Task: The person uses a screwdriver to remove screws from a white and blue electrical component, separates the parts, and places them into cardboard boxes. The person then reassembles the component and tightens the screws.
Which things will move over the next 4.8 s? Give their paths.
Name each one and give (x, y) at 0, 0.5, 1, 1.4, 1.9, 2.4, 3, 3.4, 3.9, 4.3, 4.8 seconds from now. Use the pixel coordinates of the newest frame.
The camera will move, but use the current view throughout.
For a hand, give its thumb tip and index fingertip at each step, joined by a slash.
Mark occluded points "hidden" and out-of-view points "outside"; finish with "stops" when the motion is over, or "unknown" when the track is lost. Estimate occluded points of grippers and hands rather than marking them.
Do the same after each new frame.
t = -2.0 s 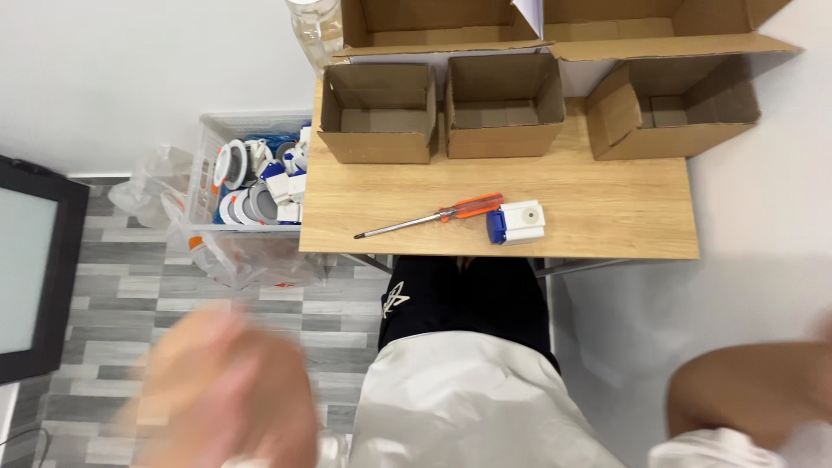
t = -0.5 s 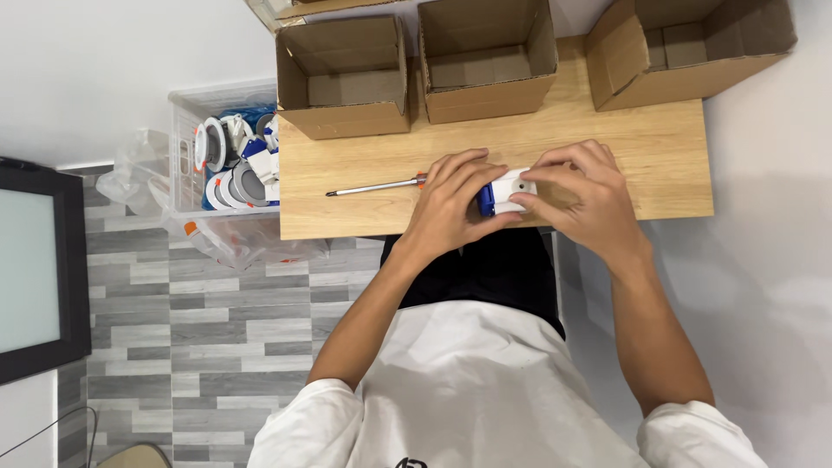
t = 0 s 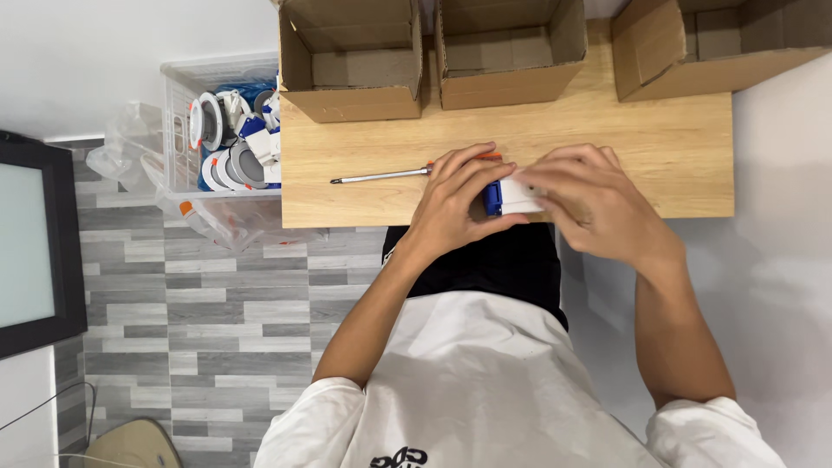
orange-handled screwdriver: (421, 172) (421, 172) (421, 172) (421, 172) (421, 172) (421, 172) (421, 172) (418, 175) (451, 212) (566, 223) (647, 187)
small round whitish cap: (532, 187) (530, 191) (530, 190) (528, 191) (525, 190) (515, 190) (500, 55) stops
left hand: (523, 220)/(515, 168) (522, 220)/(514, 169) (522, 222)/(512, 169) (521, 222)/(512, 169) (522, 222)/(512, 169) (524, 213)/(519, 180) (504, 62)/(507, 45) (448, 186)/(450, 159) (477, 220)/(494, 213) (524, 234)/(514, 194) (511, 223)/(505, 170)
right hand: (533, 199)/(520, 186) (528, 201)/(514, 185) (524, 204)/(515, 179) (523, 213)/(508, 186) (528, 203)/(516, 195) (516, 208)/(523, 178) (558, 180)/(563, 160) (568, 191)/(571, 179) (546, 258)/(569, 200) (613, 264)/(633, 248) (705, 250)/(733, 241)

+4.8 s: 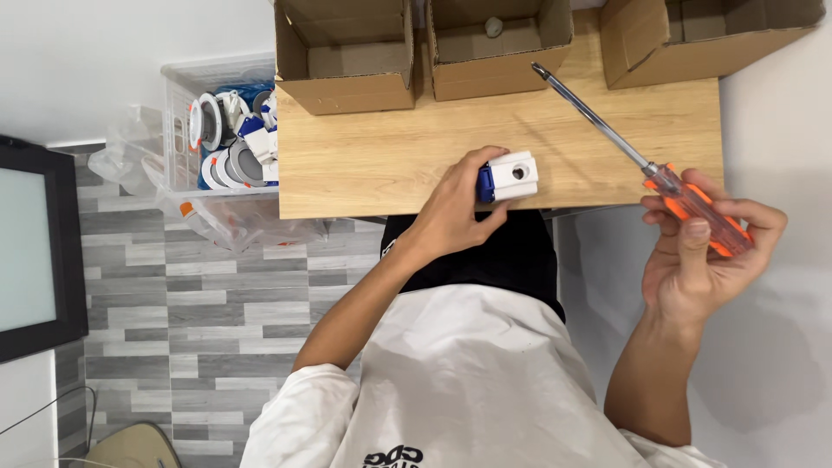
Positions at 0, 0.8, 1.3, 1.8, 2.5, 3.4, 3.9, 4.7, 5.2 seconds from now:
orange-handled screwdriver: (640, 160) (641, 180) (637, 169) (600, 147) (572, 142) (543, 133) (552, 143) (556, 194) (569, 196)
white and blue electrical component: (507, 178) (484, 161) (482, 169) (484, 174) (484, 174) (485, 173) (455, 156) (441, 162) (448, 156)
left hand: (507, 204)/(500, 151) (503, 172)/(487, 141) (509, 193)/(498, 140) (510, 206)/(500, 141) (510, 203)/(501, 141) (508, 200)/(503, 140) (485, 163)/(451, 120) (473, 176)/(449, 139) (466, 180)/(452, 159)
right hand: (697, 219)/(725, 210) (752, 221)/(784, 198) (765, 177)/(725, 156) (699, 124)/(764, 55) (634, 112)/(697, 47) (587, 105)/(567, 115) (606, 152)/(627, 132) (626, 204)/(606, 203) (616, 220)/(622, 208)

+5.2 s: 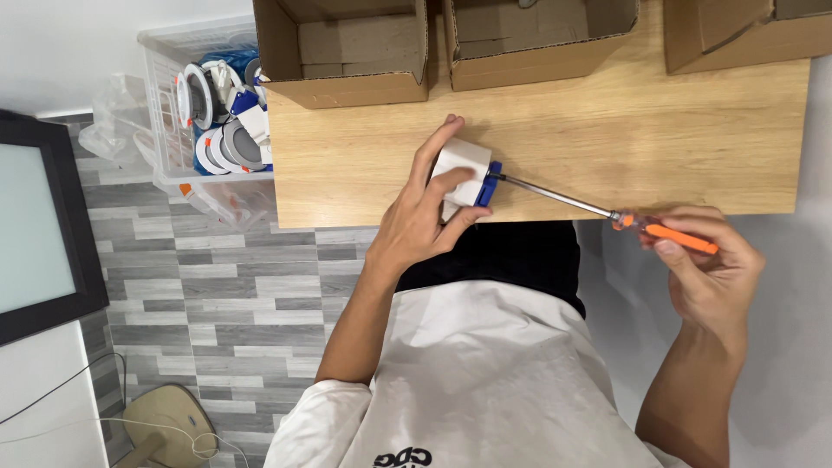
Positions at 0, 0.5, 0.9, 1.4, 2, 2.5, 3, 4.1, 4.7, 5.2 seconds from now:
orange-handled screwdriver: (606, 213) (594, 221) (597, 217) (599, 216) (598, 220) (594, 224) (596, 221) (593, 225) (602, 218) (603, 225)
small metal screw: (493, 175) (482, 187) (482, 187) (484, 187) (485, 187) (484, 187) (482, 187) (481, 188) (481, 189) hidden
left hand: (486, 204)/(470, 179) (491, 200)/(482, 150) (492, 201)/(481, 150) (494, 200)/(481, 149) (493, 200)/(480, 151) (492, 199)/(479, 150) (493, 201)/(480, 151) (492, 201)/(478, 149) (482, 206)/(485, 187) (477, 197)/(483, 194)
right hand: (660, 241)/(668, 227) (652, 234)/(640, 227) (640, 247)/(656, 249) (650, 239)/(655, 225) (649, 239)/(646, 227) (663, 230)/(637, 235) (643, 255)/(659, 225) (643, 260)/(650, 225) (653, 259)/(664, 248) (653, 264)/(667, 254)

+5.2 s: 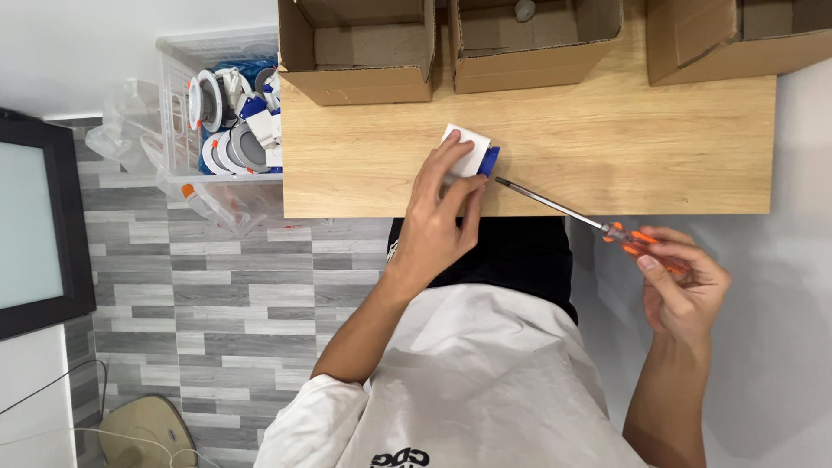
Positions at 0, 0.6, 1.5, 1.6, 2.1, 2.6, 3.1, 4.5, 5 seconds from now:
orange-handled screwdriver: (595, 225) (588, 225) (594, 216) (596, 213) (602, 213) (626, 211) (623, 199) (618, 227) (610, 236)
white and blue electrical component: (468, 153) (469, 156) (466, 157) (468, 159) (467, 161) (465, 166) (467, 158) (483, 179) (483, 177)
small metal screw: hidden hidden (485, 181) (485, 182) (489, 183) (420, 117) (334, 35) stops
left hand: (478, 186)/(484, 183) (472, 186)/(482, 177) (482, 180)/(486, 173) (476, 182)/(485, 174) (479, 179)/(487, 175) (415, 79)/(407, 77) (496, 193)/(479, 127) (503, 197)/(503, 181) (498, 195)/(503, 181)
right hand: (643, 262)/(655, 251) (634, 258)/(645, 249) (639, 252)/(651, 249) (643, 249)/(656, 233) (650, 247)/(662, 234) (678, 248)/(695, 237) (689, 230)/(697, 220) (692, 243)/(685, 237) (687, 241)/(673, 244)

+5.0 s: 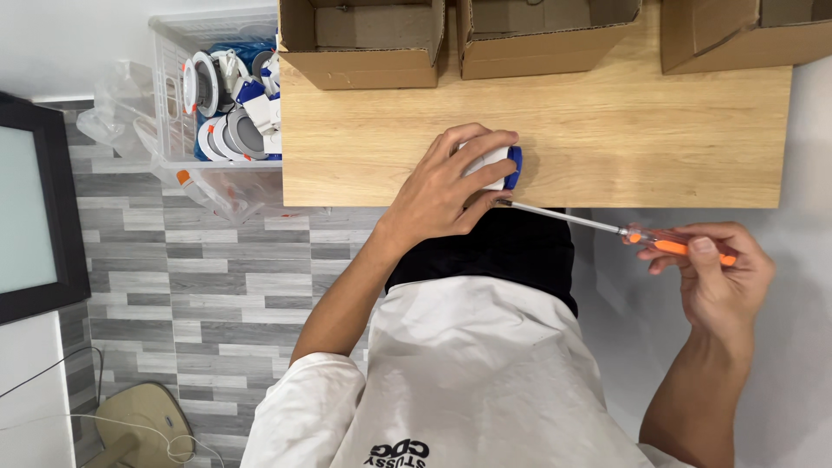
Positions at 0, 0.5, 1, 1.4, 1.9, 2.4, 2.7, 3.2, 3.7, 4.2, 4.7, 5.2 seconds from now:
orange-handled screwdriver: (616, 230) (625, 223) (626, 221) (619, 221) (617, 221) (621, 214) (622, 215) (621, 217) (616, 215) (620, 211) (624, 214) (626, 210)
right hand: (696, 237)/(681, 239) (707, 231)/(689, 237) (712, 226)/(688, 237) (709, 206)/(664, 255) (666, 239)/(668, 225) (669, 242)/(682, 210) (673, 237)/(684, 221) (674, 226)/(671, 217) (681, 219)/(663, 215) (665, 240)/(685, 206) (663, 246)/(698, 212) (673, 238)/(698, 227)

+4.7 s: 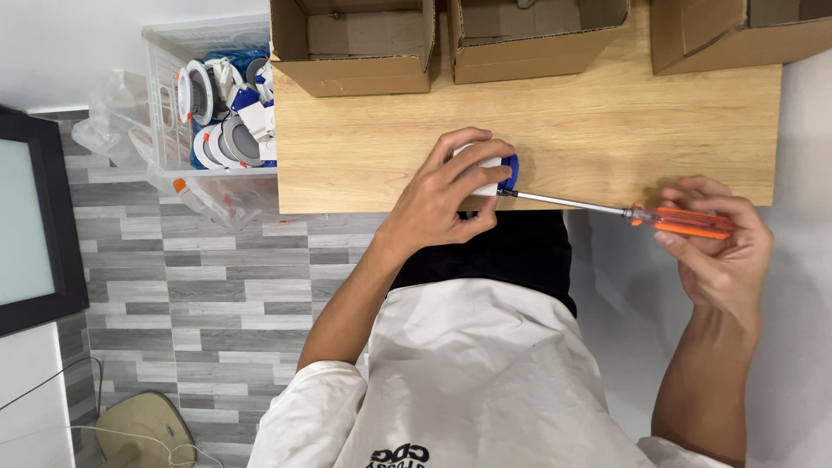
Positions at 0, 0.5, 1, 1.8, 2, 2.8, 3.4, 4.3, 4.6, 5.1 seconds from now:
orange-handled screwdriver: (619, 212) (621, 208) (620, 211) (628, 211) (630, 209) (666, 216) (668, 187) (634, 212) (624, 218) (619, 213)
small metal screw: (501, 192) (500, 192) (501, 191) (501, 190) (501, 190) (511, 192) (368, 39) stops
left hand: (494, 189)/(507, 176) (491, 191)/(506, 181) (491, 191)/(506, 181) (493, 188)/(505, 180) (494, 186)/(505, 183) (507, 187)/(501, 191) (459, 107)/(435, 94) (511, 201)/(510, 165) (506, 198)/(507, 174) (506, 199)/(512, 172)
right hand: (659, 243)/(692, 208) (668, 235)/(693, 223) (682, 214)/(679, 211) (681, 237)/(705, 223) (678, 241)/(712, 214) (722, 247)/(758, 246) (740, 222)/(747, 209) (714, 227)/(713, 219) (702, 229)/(704, 224) (693, 223)/(689, 216)

